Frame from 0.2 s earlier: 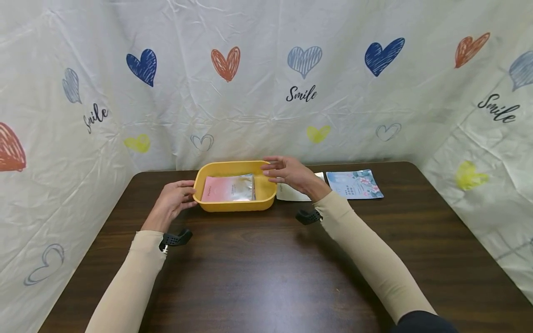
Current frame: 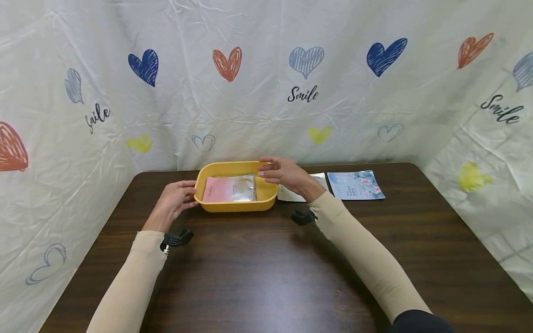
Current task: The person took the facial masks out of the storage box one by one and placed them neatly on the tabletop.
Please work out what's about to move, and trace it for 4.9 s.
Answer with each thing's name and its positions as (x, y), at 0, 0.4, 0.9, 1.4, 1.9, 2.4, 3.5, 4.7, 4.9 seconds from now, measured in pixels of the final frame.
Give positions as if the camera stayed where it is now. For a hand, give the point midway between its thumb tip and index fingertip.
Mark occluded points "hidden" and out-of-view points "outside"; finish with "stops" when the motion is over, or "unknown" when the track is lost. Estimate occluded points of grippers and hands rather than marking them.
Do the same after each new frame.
pink and silver facial mask packet: (230, 189) (230, 189) (230, 189) (229, 189) (228, 188) (227, 187) (230, 183) (241, 178) (246, 178)
right hand: (266, 167) (256, 170) (249, 174) (251, 174) (254, 172) (248, 181) (255, 175) (268, 170) (275, 169)

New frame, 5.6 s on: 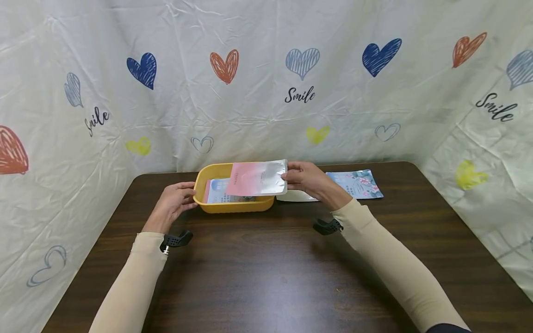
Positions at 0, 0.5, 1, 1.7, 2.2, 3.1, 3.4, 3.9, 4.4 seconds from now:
pink and silver facial mask packet: (257, 179) (268, 181) (279, 183) (294, 192) (304, 199) (305, 210) (305, 215) (306, 224) (301, 227)
right hand: (288, 172) (299, 175) (311, 178) (327, 185) (337, 191) (337, 202) (336, 208) (338, 214) (343, 207)

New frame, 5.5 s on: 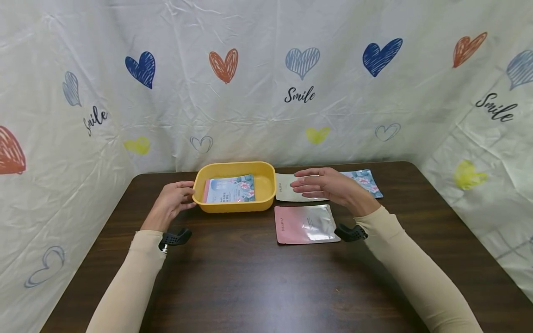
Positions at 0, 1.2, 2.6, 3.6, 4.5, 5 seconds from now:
right hand: (305, 179) (266, 171) (248, 178) (247, 180) (248, 179) (251, 174)

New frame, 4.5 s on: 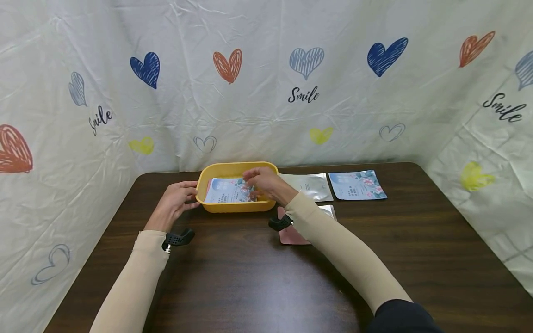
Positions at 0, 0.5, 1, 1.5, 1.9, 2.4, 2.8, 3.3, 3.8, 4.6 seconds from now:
blue floral facial mask packet: (230, 191) (229, 189) (228, 189) (230, 186) (236, 183) (244, 182) (250, 182) (260, 183) (273, 184) (292, 190)
right hand: (251, 179) (254, 174) (247, 185) (252, 180) (258, 177) (269, 175) (276, 175) (287, 177) (300, 178) (324, 184)

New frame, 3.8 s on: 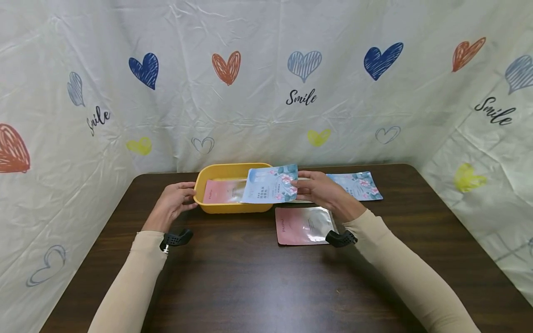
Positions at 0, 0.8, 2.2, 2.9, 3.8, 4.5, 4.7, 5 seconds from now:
blue floral facial mask packet: (271, 185) (289, 191) (327, 201) (341, 207) (357, 209) (364, 216) (364, 219) (357, 220)
right hand: (298, 179) (322, 185) (363, 194) (377, 201) (395, 204) (396, 211) (399, 212) (405, 204)

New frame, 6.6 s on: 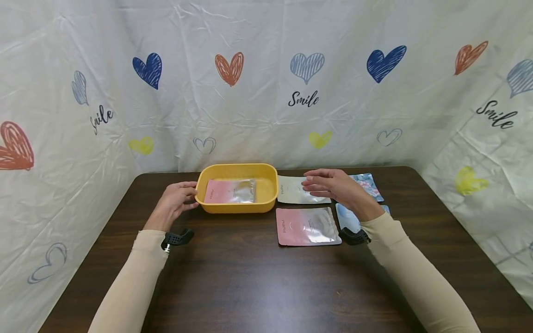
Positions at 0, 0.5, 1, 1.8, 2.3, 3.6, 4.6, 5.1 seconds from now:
right hand: (314, 177) (297, 174) (281, 174) (262, 175) (253, 177) (250, 184) (253, 184) (256, 181)

